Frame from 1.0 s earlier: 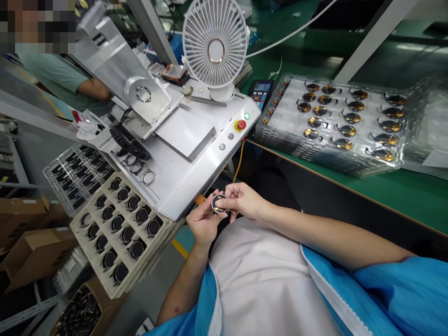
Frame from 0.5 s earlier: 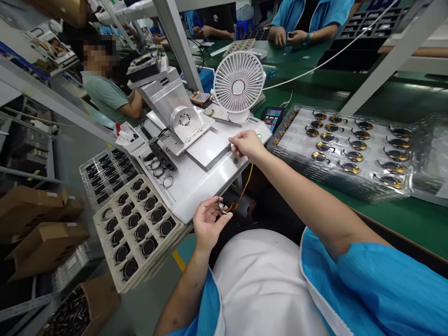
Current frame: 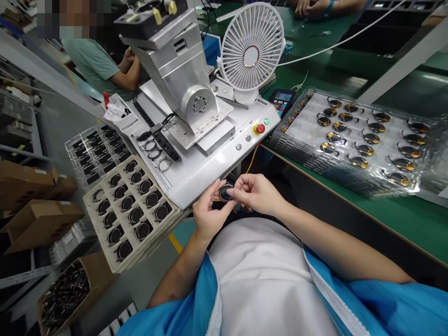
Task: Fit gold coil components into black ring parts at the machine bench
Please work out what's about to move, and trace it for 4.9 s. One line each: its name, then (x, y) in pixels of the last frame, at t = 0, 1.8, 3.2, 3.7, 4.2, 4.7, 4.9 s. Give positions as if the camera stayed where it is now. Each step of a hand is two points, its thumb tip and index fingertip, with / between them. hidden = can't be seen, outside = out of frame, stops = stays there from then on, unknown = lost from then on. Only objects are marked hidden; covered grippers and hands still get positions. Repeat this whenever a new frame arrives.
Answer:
black ring part: (227, 192) hidden hidden hidden outside stops
black ring part: hidden (153, 15) hidden hidden (240, 193) (238, 201) (241, 205)
black ring part: (115, 179) (105, 182) hidden hidden hidden hidden hidden
round black and gold coil component: (227, 192) hidden hidden hidden outside stops
round black and gold coil component: (323, 121) (323, 121) (323, 121) (323, 121) (323, 121) (297, 133) (287, 138)
left hand: (234, 200)/(219, 180) (113, 179)/(115, 178) (176, 53)/(157, 16) (228, 197)/(225, 184) (244, 198)/(237, 184) (240, 206)/(235, 193) (245, 212)/(240, 190)
right hand: (223, 195)/(237, 196) (286, 77)/(286, 73) (261, 143)/(263, 123) (250, 167)/(250, 145) (268, 161)/(269, 149) (307, 110)/(317, 106) (288, 138)/(285, 123)

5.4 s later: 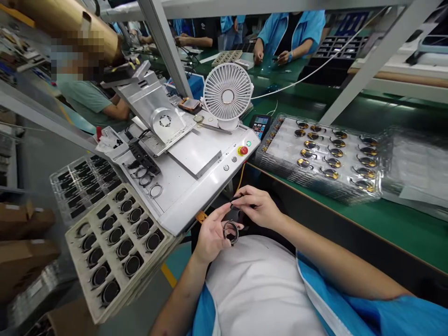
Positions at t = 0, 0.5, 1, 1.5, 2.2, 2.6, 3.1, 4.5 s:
black ring part: (230, 231) (218, 225) (233, 230) (240, 230) (222, 218) (221, 221) (223, 225) (212, 213)
round black and gold coil component: (234, 203) (223, 209) (223, 205) (232, 200) (234, 208) (222, 220) (224, 224) (211, 213)
left hand: (230, 243)/(229, 204) (217, 233)/(218, 204) (241, 241)/(220, 208) (248, 244)/(235, 211) (226, 229)/(217, 207) (226, 234)/(214, 212) (226, 237)/(214, 214) (221, 221)/(204, 202)
right hand: (238, 204)/(232, 207) (215, 149)/(218, 148) (222, 203)/(222, 197) (233, 202)/(232, 199) (229, 210)/(238, 209) (220, 224)/(230, 216) (221, 225)/(230, 214) (212, 171)/(225, 175)

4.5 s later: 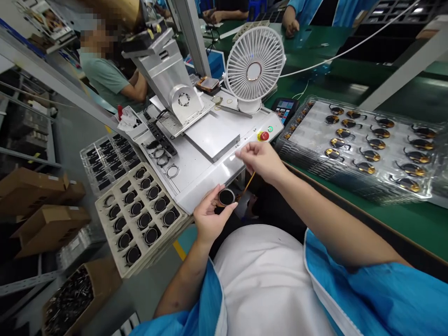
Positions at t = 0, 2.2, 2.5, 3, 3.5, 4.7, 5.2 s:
black ring part: (226, 197) hidden hidden hidden hidden outside outside
black ring part: hidden (168, 35) (167, 38) outside hidden (253, 200) (243, 207)
black ring part: (140, 173) (137, 170) (125, 153) (163, 37) hidden hidden hidden
round black and gold coil component: (226, 197) hidden hidden hidden hidden outside outside
left hand: (235, 205)/(219, 185) (139, 171)/(141, 172) (123, 168)/(125, 170) (161, 35)/(163, 53) (188, 68)/(171, 41) (253, 208)/(248, 190) (246, 212)/(241, 198)
right hand: (229, 154)/(242, 160) (306, 79)/(307, 73) (178, 52)/(164, 34) (185, 19)/outside (264, 155)/(265, 133) (256, 213)/(254, 184) (325, 119)/(328, 114)

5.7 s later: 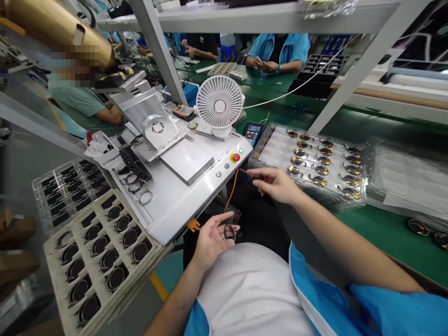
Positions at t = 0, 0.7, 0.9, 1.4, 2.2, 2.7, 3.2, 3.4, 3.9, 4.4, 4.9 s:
black ring part: (229, 232) (217, 233) (217, 236) (208, 233) (208, 237) (228, 238) (227, 236) (223, 231) (214, 229) stops
round black and gold coil component: (251, 181) (220, 214) (217, 220) (206, 213) (199, 214) (220, 204) (226, 207) (227, 211) (215, 228) stops
left hand: (232, 241)/(228, 216) (219, 244)/(216, 210) (219, 247)/(216, 213) (207, 241)/(207, 211) (217, 248)/(200, 213) (237, 248)/(223, 214) (233, 245)/(229, 217) (229, 243)/(216, 214) (220, 244)/(207, 218) (220, 246)/(207, 220) (223, 242)/(208, 223)
right hand: (253, 179)/(247, 172) (223, 214)/(224, 220) (220, 216)/(221, 221) (208, 160)/(212, 159) (214, 165)/(219, 158) (216, 202)/(218, 204) (222, 214)/(228, 211) (223, 213)/(230, 213) (212, 233)/(222, 221) (213, 235)/(222, 221) (208, 235)/(225, 229)

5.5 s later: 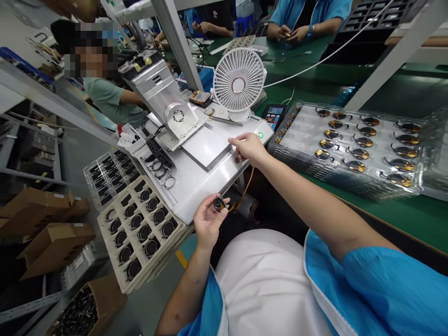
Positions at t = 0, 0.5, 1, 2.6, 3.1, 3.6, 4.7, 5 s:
black ring part: (219, 203) (227, 202) (228, 203) outside hidden hidden hidden hidden
black ring part: (110, 215) (110, 215) (110, 215) (110, 215) (112, 217) (110, 205) hidden hidden
round black and gold coil component: (219, 203) (227, 202) (228, 203) outside hidden hidden hidden hidden
left hand: (226, 210)/(216, 196) (236, 211)/(217, 191) (238, 210)/(221, 192) (241, 211)/(239, 203) (123, 216)/(120, 213) (107, 208)/(110, 208) (181, 105)/(163, 75) (167, 121)/(150, 78)
right hand: (225, 142)/(234, 144) (223, 200)/(236, 201) (228, 204)/(238, 206) (447, 198)/outside unknown

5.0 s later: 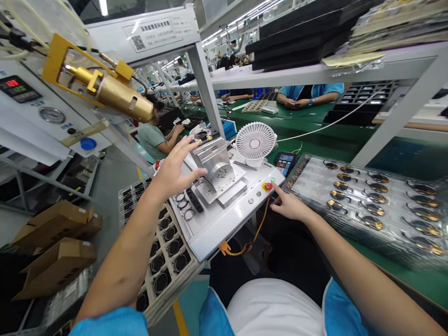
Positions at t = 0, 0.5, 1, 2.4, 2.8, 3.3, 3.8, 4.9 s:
black ring part: hidden (262, 232) (255, 244) (256, 266) (245, 254) (243, 264) (260, 259) (245, 248)
round black and gold coil component: (331, 166) (331, 166) (331, 166) (256, 236) (249, 228) (234, 234) (257, 227) (244, 249)
left hand: (208, 171)/(200, 143) (250, 245)/(249, 231) (259, 248)/(253, 232) (255, 282)/(249, 233) (244, 261)/(245, 233) (250, 276)/(232, 236) (270, 277)/(255, 237) (250, 265)/(239, 237)
right hand: (272, 206)/(270, 184) (263, 239)/(260, 212) (299, 181)/(301, 178) (259, 235)/(250, 232) (252, 212)/(253, 215) (249, 200)/(253, 198) (253, 225)/(253, 226) (242, 251)/(253, 240)

